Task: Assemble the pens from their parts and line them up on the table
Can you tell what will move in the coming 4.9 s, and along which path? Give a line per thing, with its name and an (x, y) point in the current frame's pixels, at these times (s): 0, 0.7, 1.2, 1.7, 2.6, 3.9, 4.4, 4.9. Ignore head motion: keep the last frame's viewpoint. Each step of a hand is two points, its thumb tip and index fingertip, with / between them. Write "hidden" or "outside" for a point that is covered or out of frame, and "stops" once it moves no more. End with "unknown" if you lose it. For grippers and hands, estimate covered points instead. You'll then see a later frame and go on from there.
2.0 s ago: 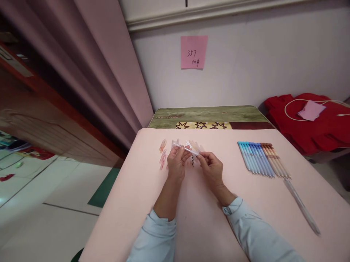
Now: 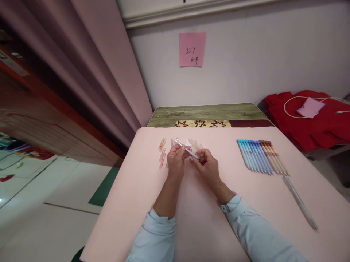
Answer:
translucent white pen: (187, 149) (187, 149) (233, 173) (301, 190) (300, 198) (300, 204) stops
left hand: (186, 146)/(184, 148) (187, 148)/(186, 149) (197, 184)/(193, 176) (195, 190)/(194, 187) (194, 194)/(195, 193) (172, 160)/(170, 159) (173, 150)/(174, 150) (180, 157)/(180, 158)
right hand: (193, 157)/(196, 156) (195, 159)/(194, 157) (249, 190)/(245, 187) (325, 217)/(318, 213) (319, 214)/(318, 213) (208, 152)/(205, 151) (199, 154)/(198, 152) (201, 155)/(199, 155)

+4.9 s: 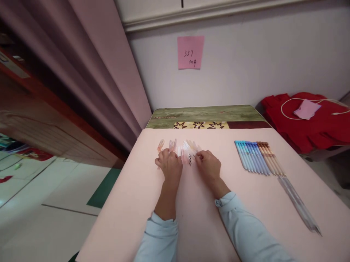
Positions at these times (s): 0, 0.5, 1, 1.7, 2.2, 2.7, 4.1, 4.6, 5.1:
translucent pen grip section: hidden hidden hidden (197, 149) (191, 153) (186, 158) (196, 146) (198, 144) (190, 149)
thin white pen refill: hidden hidden hidden (182, 152) (174, 143) (168, 144) (196, 142) (197, 139) (185, 143)
left hand: (178, 158)/(178, 159) (170, 153)/(170, 155) (176, 159)/(177, 160) (177, 161)/(179, 163) (177, 148)/(177, 148) (174, 148)/(174, 149) (166, 148)/(165, 148) unknown
right hand: (199, 156)/(197, 156) (203, 156)/(203, 157) (203, 157)/(202, 157) (202, 155)/(202, 155) (194, 157)/(194, 156) (188, 163)/(187, 162) (198, 151)/(197, 149) (199, 149)/(198, 147) (195, 156)/(193, 155)

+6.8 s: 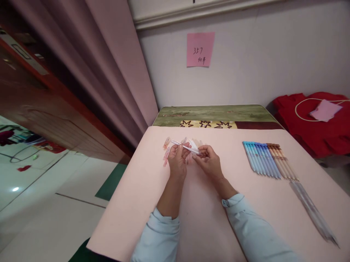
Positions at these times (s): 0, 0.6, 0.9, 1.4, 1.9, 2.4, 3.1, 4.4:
translucent white pen (barrel): (181, 145) (184, 145) (185, 146) (185, 146) (186, 145) (238, 149) (300, 202) (298, 206)
left hand: (183, 144)/(182, 146) (184, 144)/(183, 145) (185, 144)/(184, 146) (186, 144)/(185, 146) (189, 145)/(187, 145) (248, 158)/(239, 152) (308, 199)/(307, 201) (167, 144)/(165, 145)
right hand: (195, 155)/(198, 151) (197, 153)/(197, 157) (199, 152)/(197, 158) (196, 154)/(198, 156) (195, 155)/(198, 156) (199, 159)/(200, 154) (196, 153)/(194, 153) (206, 150)/(206, 152)

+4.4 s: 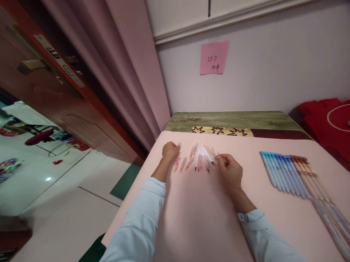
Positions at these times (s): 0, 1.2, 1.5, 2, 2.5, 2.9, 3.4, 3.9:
translucent white pen (barrel): hidden hidden (186, 153) (182, 150) (177, 151) hidden hidden hidden
left hand: (178, 149)/(177, 149) (197, 144)/(195, 143) (183, 146)/(182, 149) (182, 150)/(181, 148) (179, 151)/(179, 151) (197, 162)/(196, 163) (198, 164)/(197, 166) (199, 166)/(198, 168)
right hand: (219, 157)/(219, 160) (227, 153)/(225, 154) (235, 151)/(232, 152) (221, 159)/(219, 153) (219, 158)/(219, 159) (220, 158)/(217, 154) (221, 157)/(219, 156) (222, 157)/(220, 159)

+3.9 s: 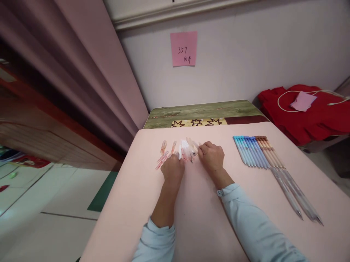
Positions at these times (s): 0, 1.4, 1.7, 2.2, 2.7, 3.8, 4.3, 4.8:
translucent white pen (barrel): hidden (161, 154) (163, 154) (163, 154) (164, 150) (166, 148) (171, 148) (170, 147)
translucent pen grip section: (200, 146) (183, 149) (183, 149) (181, 153) (184, 150) (183, 154) stops
thin white pen refill: (180, 152) (160, 146) (162, 146) (165, 146) (180, 143) hidden hidden hidden
left hand: (181, 160)/(180, 163) (168, 147)/(168, 151) (170, 147)/(170, 151) (172, 148)/(172, 151) (171, 149)/(168, 144) (166, 147)/(165, 144) (172, 147)/(172, 148) (172, 147)/(172, 149)
right hand: (201, 148)/(200, 150) (188, 149)/(191, 151) (188, 150)/(191, 151) (183, 156)/(184, 153) (185, 155)/(185, 152) (184, 157)/(186, 154) stops

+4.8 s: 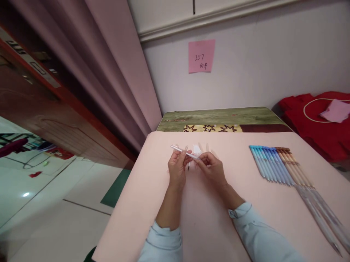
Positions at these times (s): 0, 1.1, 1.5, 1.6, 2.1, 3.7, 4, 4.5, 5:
translucent white pen (barrel): (183, 151) (186, 152) (185, 152) (185, 152) (186, 152) (306, 200) (311, 210) (315, 218) (314, 219)
left hand: (186, 152)/(185, 153) (187, 153)/(187, 152) (187, 153)/(187, 153) (187, 153)/(188, 153) (188, 153)/(188, 154) (322, 201)/(301, 197) (327, 216)/(313, 213) (318, 219)/(318, 225) (177, 149)/(177, 149)

